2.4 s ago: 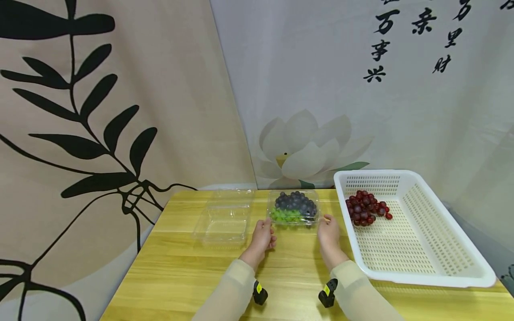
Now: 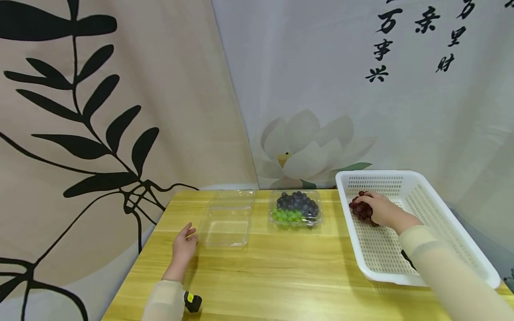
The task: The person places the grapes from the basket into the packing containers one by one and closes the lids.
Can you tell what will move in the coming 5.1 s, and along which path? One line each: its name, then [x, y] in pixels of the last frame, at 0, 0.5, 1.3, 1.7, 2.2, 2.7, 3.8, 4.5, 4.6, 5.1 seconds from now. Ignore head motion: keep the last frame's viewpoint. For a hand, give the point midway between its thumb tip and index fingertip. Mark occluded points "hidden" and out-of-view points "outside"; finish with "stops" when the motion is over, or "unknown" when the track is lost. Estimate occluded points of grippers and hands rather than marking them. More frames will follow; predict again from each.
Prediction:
bunch of red grapes: [365, 210] [371, 207] [371, 207] [369, 208] [370, 201] [377, 187] [356, 175] [319, 181] [314, 181] [278, 189]
right hand: [357, 208] [351, 211] [362, 204] [363, 202] [366, 194] [375, 180] [354, 168] [318, 176] [312, 176] [277, 185]

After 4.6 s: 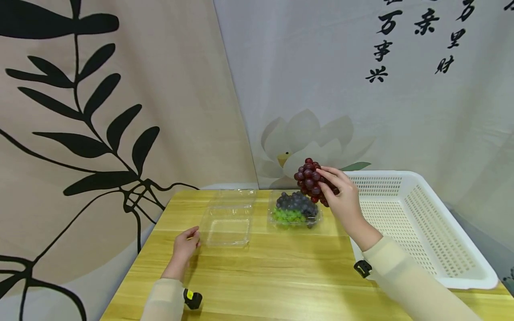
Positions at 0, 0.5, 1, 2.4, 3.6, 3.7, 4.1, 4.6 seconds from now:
bunch of red grapes: [314, 181] [278, 188] [244, 203] [226, 222] [229, 228] [228, 228] [226, 232] [226, 232]
right hand: [312, 176] [278, 185] [242, 201] [217, 228] [231, 242] [231, 243] [238, 221] [243, 209]

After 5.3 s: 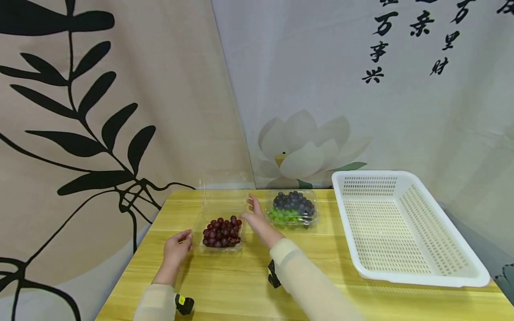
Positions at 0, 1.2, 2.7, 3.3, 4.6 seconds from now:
right hand: [240, 203] [232, 227] [232, 248] [238, 239] [237, 242]

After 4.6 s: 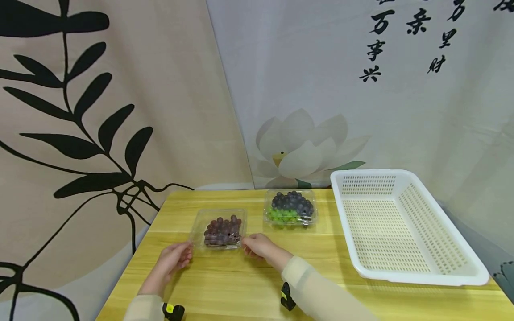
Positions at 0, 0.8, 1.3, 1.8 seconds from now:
bunch of red grapes: [222, 231] [226, 223] [228, 217] hidden
clear plastic clamshell container: [220, 229] [223, 221] [225, 215] hidden
left hand: [187, 244] [193, 236] [195, 228] unknown
right hand: [236, 243] [239, 235] [240, 228] unknown

